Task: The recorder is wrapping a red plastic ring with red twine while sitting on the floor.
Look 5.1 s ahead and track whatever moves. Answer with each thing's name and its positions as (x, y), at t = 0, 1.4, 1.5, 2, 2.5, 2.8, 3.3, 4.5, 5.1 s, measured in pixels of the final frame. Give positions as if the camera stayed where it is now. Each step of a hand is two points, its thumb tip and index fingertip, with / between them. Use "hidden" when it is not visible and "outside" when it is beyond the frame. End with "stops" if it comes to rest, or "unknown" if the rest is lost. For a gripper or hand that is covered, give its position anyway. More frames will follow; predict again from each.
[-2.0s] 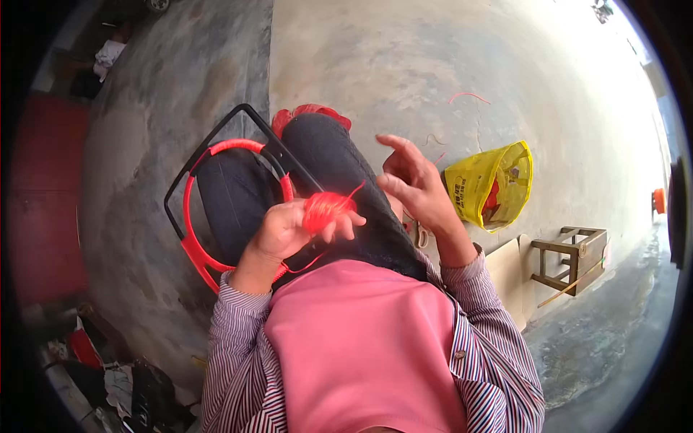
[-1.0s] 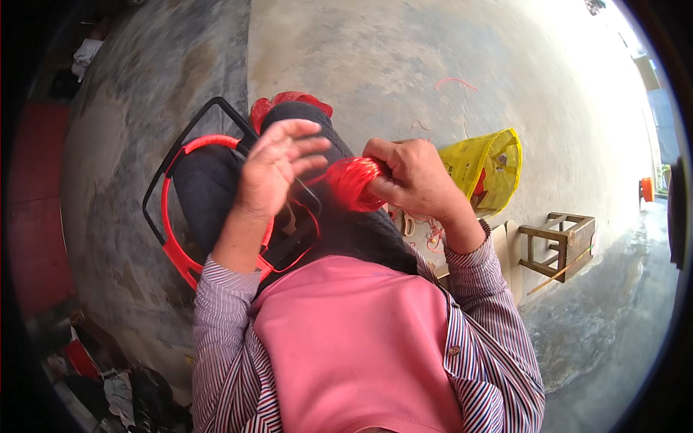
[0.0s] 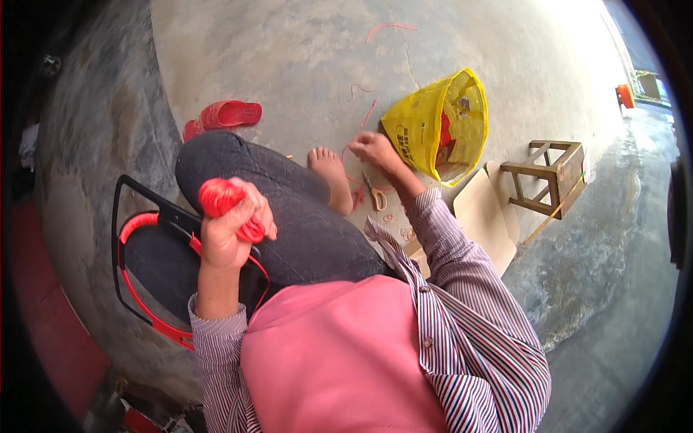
red twine bundle: (230, 208) (230, 207) (231, 207) (227, 206) (226, 200) (230, 200) (234, 207) (185, 257) (185, 257)
scissors: (375, 194) hidden hidden hidden (397, 216) (400, 214) (403, 210) hidden hidden
left hand: (248, 198)/(249, 209) (245, 208)/(251, 210) (246, 209)/(252, 210) (240, 201)/(245, 205) (237, 196)/(243, 197) (242, 197)/(246, 199) (248, 205)/(256, 204) (196, 247)/(198, 247) (196, 248)/(198, 246)
right hand: (350, 149)/(352, 148) (367, 196)/(368, 191) (382, 203)/(384, 198) (369, 189)/(372, 189) (399, 191)/(403, 185) (396, 200)/(400, 194) (432, 216)/(435, 216) (222, 238)/(210, 228) (218, 235)/(220, 234)

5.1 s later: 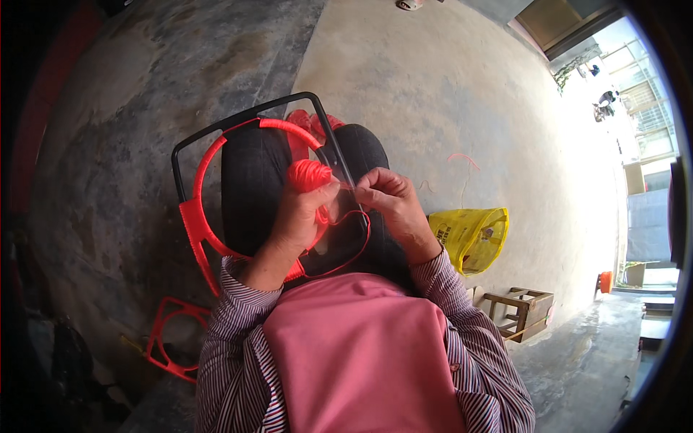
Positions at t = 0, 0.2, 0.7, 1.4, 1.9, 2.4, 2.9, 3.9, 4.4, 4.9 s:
red twine bundle: (311, 182) (316, 184) (326, 187) (326, 189) (317, 187) (318, 187) (321, 187) (340, 197) (361, 206) (333, 182)
thin rubber band: (348, 187) (352, 189) (357, 190) (356, 192) (356, 193) (358, 195) (354, 194) (355, 215) (355, 209) (355, 203)
left hand: (335, 183)/(334, 184) (338, 185)/(339, 187) (348, 190)/(347, 188) (346, 193)/(345, 189) (339, 191)/(338, 187) (338, 189)/(338, 187) (340, 191)/(340, 190) (344, 201)/(347, 196) (361, 226)/(362, 214) (332, 190)/(344, 182)
right hand: (361, 189)/(360, 191) (367, 188)/(366, 190) (369, 189)/(368, 190) (371, 191)/(374, 190) (382, 186)/(379, 190) (396, 178)/(389, 177) (379, 194)/(375, 202) (359, 211)/(362, 219) (368, 183)/(375, 196) (368, 215)/(370, 220)

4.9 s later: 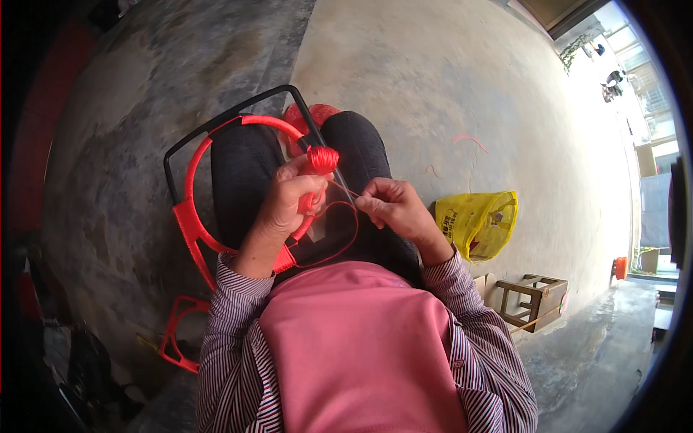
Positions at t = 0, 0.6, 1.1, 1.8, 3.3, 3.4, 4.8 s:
red twine bundle: (318, 169) (334, 174) (352, 187) (464, 171) (353, 200) (354, 198) (340, 173)
left hand: (318, 177)/(332, 167) (329, 181)/(340, 172) (344, 200)/(341, 191) (295, 187)/(291, 173) (298, 208)/(303, 206) (297, 204)/(305, 202) (288, 187)/(291, 178)
right hand: (360, 201)/(364, 206) (352, 202)/(359, 202) (354, 201)/(357, 200) (490, 147)/(470, 138) (336, 209)/(339, 199) (338, 207)/(340, 197) (336, 194)/(333, 168)

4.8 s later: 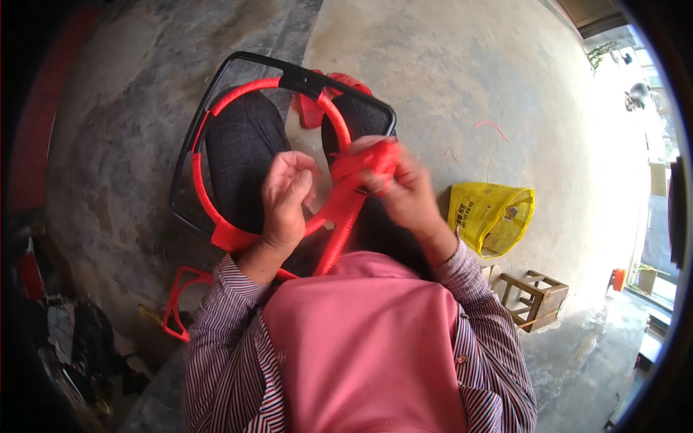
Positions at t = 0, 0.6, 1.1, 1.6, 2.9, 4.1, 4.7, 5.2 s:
red twine bundle: (366, 162) (463, 184) (418, 201) (420, 191) (371, 185) (458, 195) (321, 175) (310, 159)
black frame with red-wrapped ring: (275, 160) (273, 161) (274, 163) (273, 163) (268, 169) (258, 176) (268, 173) (268, 172)
left hand: (308, 173)/(311, 162) (321, 180)/(346, 160) (322, 177)/(344, 159) (323, 173)/(341, 161) (315, 224)/(324, 218) (316, 172)/(326, 170) (315, 179)/(314, 147) (325, 188)/(335, 169)
right hand: (360, 185)/(359, 156) (460, 172)/(449, 161) (399, 199)/(402, 203) (432, 164)/(423, 179) (349, 186)/(353, 182) (456, 179)/(450, 178) (338, 173)/(331, 142) (355, 191)/(361, 177)

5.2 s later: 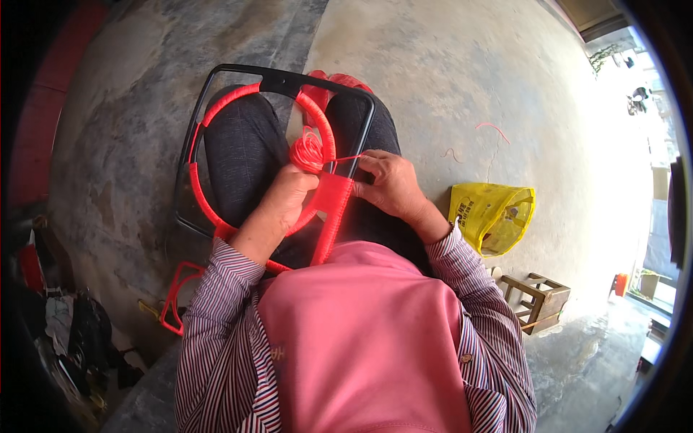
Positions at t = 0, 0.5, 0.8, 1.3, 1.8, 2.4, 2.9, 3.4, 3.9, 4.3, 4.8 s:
red twine bundle: (307, 153) (309, 150) (307, 151) (498, 225) (421, 193) (431, 198) (502, 192) (306, 170) (396, 192) (491, 186) (425, 200)
left hand: (322, 181)/(333, 162) (322, 182)/(335, 167) (328, 182)/(340, 169) (320, 175)/(338, 155) (327, 179)/(333, 170) (325, 172)/(330, 160) (316, 163)/(331, 154) (302, 154)/(315, 156) (298, 155)/(306, 150) (311, 155)/(335, 145) (317, 171)/(335, 162)
right hand: (352, 184)/(358, 171) (354, 183)/(357, 158) (350, 183)/(355, 162) (509, 193)/(480, 181) (428, 176)/(417, 167) (424, 189)/(425, 174) (503, 200)/(497, 180) (361, 172)/(370, 139) (404, 197)/(407, 186) (488, 174)/(484, 164) (409, 189)/(412, 198)

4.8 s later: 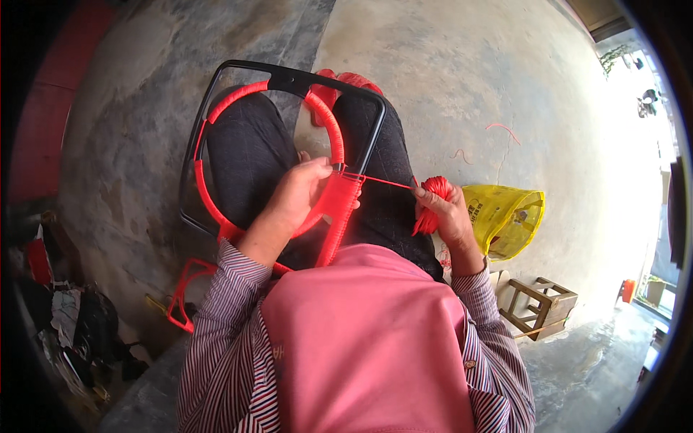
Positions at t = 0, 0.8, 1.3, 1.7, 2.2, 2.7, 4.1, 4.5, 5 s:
red twine bundle: (432, 201) (335, 158) (316, 152) (513, 207) (403, 170) (559, 206) (510, 211) (403, 194) (416, 208)
left hand: (324, 171)/(342, 162) (318, 159)/(324, 134) (329, 180)/(342, 156) (321, 167)/(335, 151) (334, 175)/(339, 166) (320, 150)/(342, 155) (309, 145)/(324, 140) (320, 176)/(346, 164) (322, 172)/(337, 162)
right hand: (416, 190)/(419, 199) (348, 163)/(347, 140) (365, 176)/(366, 156) (535, 200)/(519, 182) (385, 180)/(388, 171) (567, 190)/(563, 188) (528, 188)/(513, 183) (402, 192)/(394, 177) (400, 208)/(407, 212)

